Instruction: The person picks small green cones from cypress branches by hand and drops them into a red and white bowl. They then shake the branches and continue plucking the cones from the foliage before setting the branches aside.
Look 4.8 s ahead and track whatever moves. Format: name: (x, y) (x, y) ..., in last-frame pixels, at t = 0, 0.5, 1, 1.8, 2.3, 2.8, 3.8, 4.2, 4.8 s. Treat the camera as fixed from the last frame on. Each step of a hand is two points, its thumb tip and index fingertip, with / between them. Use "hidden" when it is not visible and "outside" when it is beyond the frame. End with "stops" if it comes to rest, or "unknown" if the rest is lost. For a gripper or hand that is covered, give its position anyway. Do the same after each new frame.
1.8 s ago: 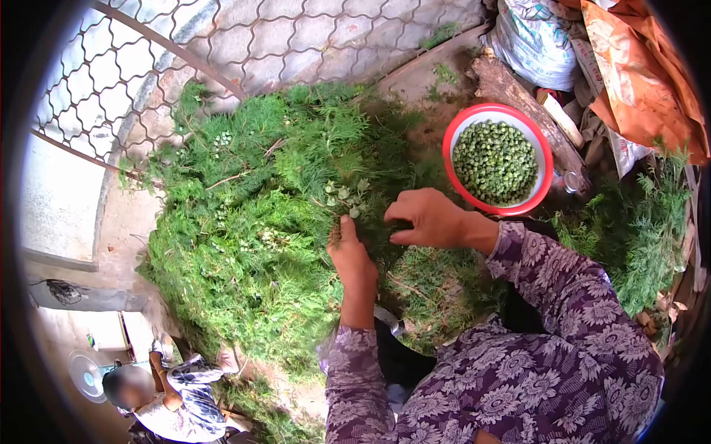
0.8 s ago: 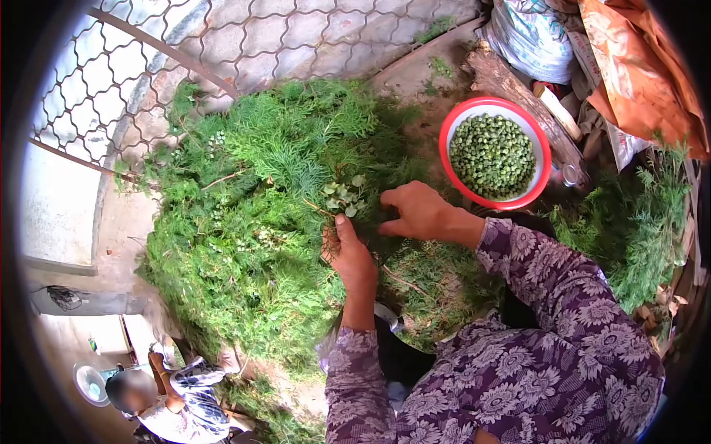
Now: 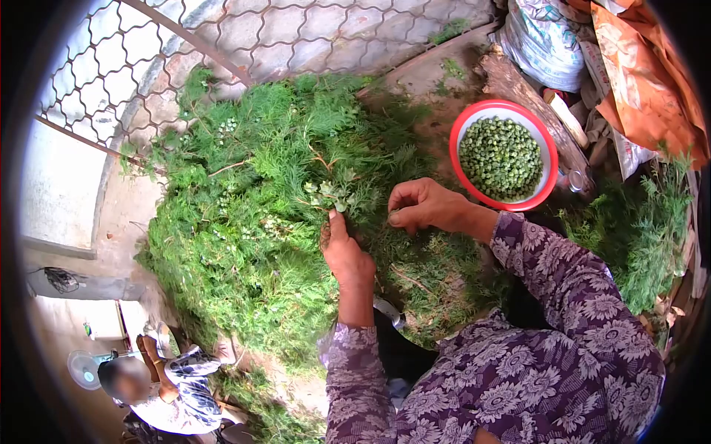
green cypress branch bunch: (342, 180) (341, 179) (342, 178) (336, 181) (335, 181) (317, 187) (364, 182) (371, 181) (378, 190)
left hand: (330, 211)/(343, 207) (332, 210)/(344, 210) (332, 210)/(342, 212) (322, 212)/(329, 208) (318, 210)/(325, 207) (302, 217)/(305, 210) (350, 207)/(360, 211) (356, 205)/(363, 207) (362, 213)/(369, 205)
right hand: (393, 221)/(395, 218) (399, 233)/(401, 231) (405, 239)/(411, 243) (483, 104)/(495, 95) (426, 190)/(421, 175) (429, 193)/(425, 181) (393, 216)/(398, 195) (406, 208)/(406, 207) (412, 204)/(409, 209)

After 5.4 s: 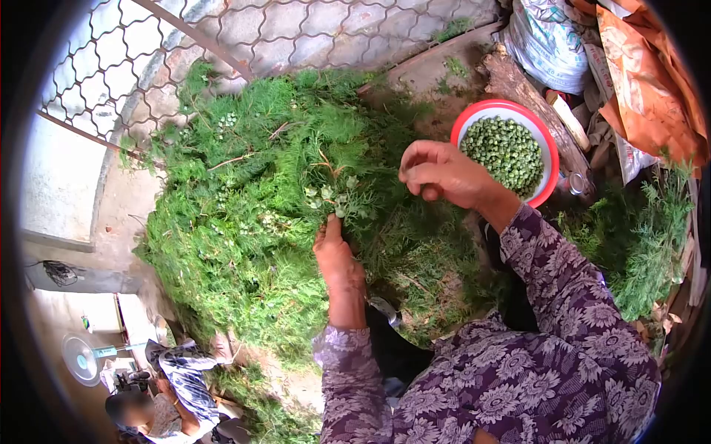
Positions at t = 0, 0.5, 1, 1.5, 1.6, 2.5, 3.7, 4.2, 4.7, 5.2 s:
green cypress branch bunch: (342, 186) (369, 178) (371, 179) (381, 187) (388, 193) (437, 226) (466, 248) (463, 248) (490, 236) (389, 202)
left hand: (331, 213)/(339, 216) (357, 207)/(366, 205) (360, 208)/(367, 207) (365, 215)/(371, 210) (368, 219)/(374, 213) (420, 259)/(426, 243) (458, 273)/(464, 267) (459, 277)/(465, 266) (482, 267)/(485, 258) (368, 223)/(368, 232)
right hand: (412, 177)/(408, 174) (397, 218)/(398, 201) (400, 209)/(399, 190) (411, 204)/(409, 208) (416, 213)/(413, 218) (468, 247)/(460, 246) (501, 285)/(501, 270) (499, 285)/(497, 272) (508, 274)/(504, 260) (512, 270)/(496, 270)

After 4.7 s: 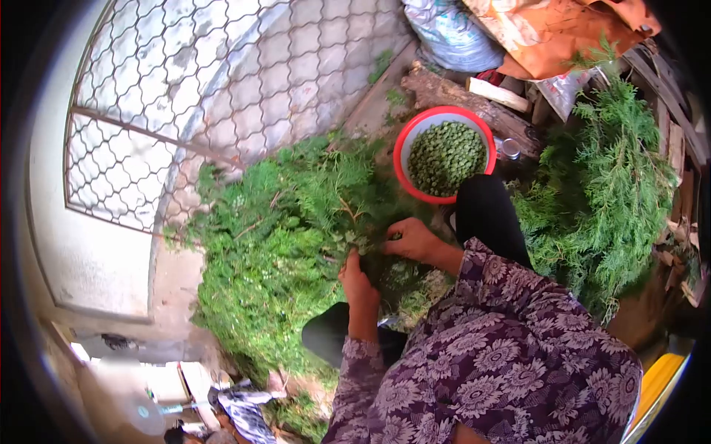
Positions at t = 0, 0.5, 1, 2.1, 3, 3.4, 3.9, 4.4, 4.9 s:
green cypress branch bunch: (355, 226) (308, 226) (292, 212) (324, 197) (319, 203) (315, 202) (318, 203) (316, 209) (304, 210)
left hand: (354, 248)/(362, 242) (300, 242)/(302, 246) (284, 227)/(286, 239) (315, 210)/(320, 211) (315, 217)/(321, 219) (317, 215)/(325, 220) (320, 218)/(328, 223) (309, 221)/(318, 223) (306, 217)/(311, 217)
right hand: (383, 249)/(389, 240) (344, 241)/(344, 244) (353, 162)/(357, 151) (334, 198)/(337, 193) (315, 201)/(322, 199) (324, 210)/(328, 198) (321, 212)/(328, 203) (318, 189)/(320, 192) (329, 221)/(329, 216)

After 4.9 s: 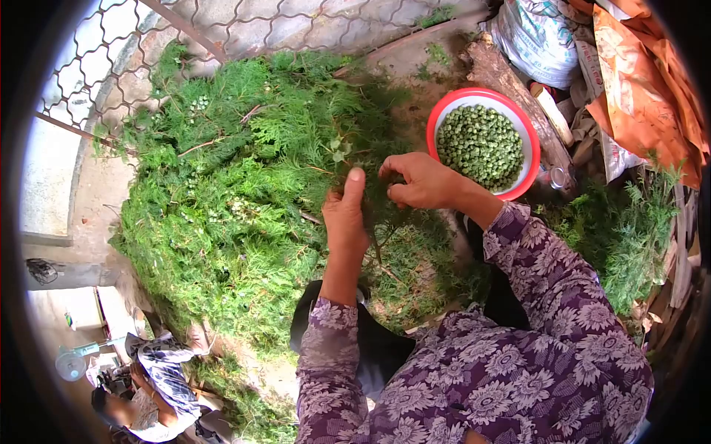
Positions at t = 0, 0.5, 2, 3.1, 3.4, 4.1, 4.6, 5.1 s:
green cypress branch bunch: (349, 158) (354, 162) (353, 161) (362, 168) (369, 163) (372, 166) (379, 163) (392, 166)
handful of small green cones: hidden hidden hidden (410, 169) (413, 169) (419, 170) (432, 167) (447, 164)
left hand: (356, 172)/(354, 171) (378, 188)/(369, 177) (368, 191)/(363, 177) (371, 192)/(370, 179) (382, 193)/(381, 182) (381, 190)/(380, 179) (391, 191)/(390, 182) (398, 197)/(399, 190)
right hand: (394, 193)/(386, 181) (393, 194)/(384, 179) (379, 190)/(383, 175) (406, 146)/(402, 161) (377, 184)/(389, 182) (407, 165)/(404, 166) (393, 180)/(392, 160) (430, 148)/(427, 156)

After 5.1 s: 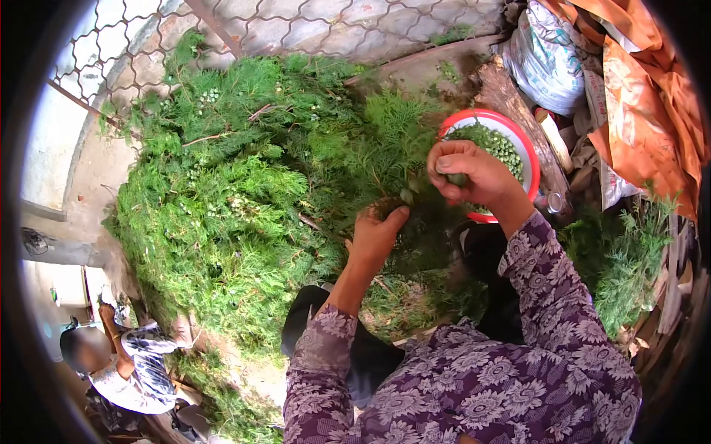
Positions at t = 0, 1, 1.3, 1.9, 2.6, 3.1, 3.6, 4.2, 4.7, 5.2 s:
green cypress branch bunch: (400, 178) (401, 176) (396, 169) (385, 182) (391, 173) (389, 177) (373, 193) (398, 166) (391, 176) (371, 172)
handful of small green cones: (457, 179) (443, 182) (441, 164) (470, 146) (499, 128) hidden hidden hidden hidden hidden
left hand: (404, 207)/(405, 201) (403, 207)/(404, 199) (397, 202)/(400, 200) (387, 203)/(390, 201) (374, 198)/(376, 193) (342, 191)/(361, 186) (367, 217)/(388, 203) (337, 199)/(364, 188) (361, 195)/(365, 183) (353, 188)/(348, 181)
right hand: (442, 163)/(438, 170) (421, 161)/(423, 169) (435, 137)/(435, 156) (390, 199)/(384, 175) (494, 105)/(490, 99) (482, 123)/(477, 117) (397, 172)/(397, 157) (445, 140)/(445, 144) (418, 158)/(412, 139) (425, 144)/(423, 131)

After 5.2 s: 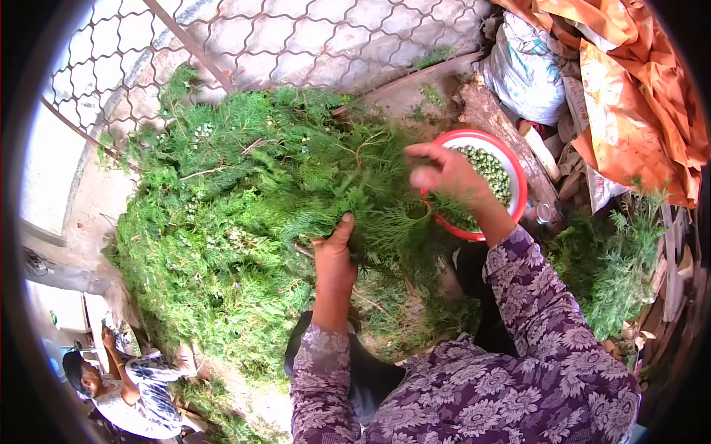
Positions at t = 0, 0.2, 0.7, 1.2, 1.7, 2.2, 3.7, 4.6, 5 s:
green cypress branch bunch: (364, 200) (364, 197) (357, 196) (369, 191) (653, 194) (599, 251) stops
left hand: (349, 216)/(344, 210) (365, 225)/(356, 213) (350, 222)/(343, 210) (376, 231)/(378, 220) (340, 216)/(360, 205) (316, 216)/(340, 208) (255, 272)/(290, 249) (312, 319)/(318, 296) (302, 324)/(310, 310)
right hand: (411, 172)/(409, 159) (400, 213)/(400, 205) (426, 164)/(418, 147) (385, 266)/(387, 224) (645, 223)/(662, 222) (589, 239)/(598, 218) (393, 241)/(393, 224) (390, 241)/(392, 241) (387, 242)/(390, 237)

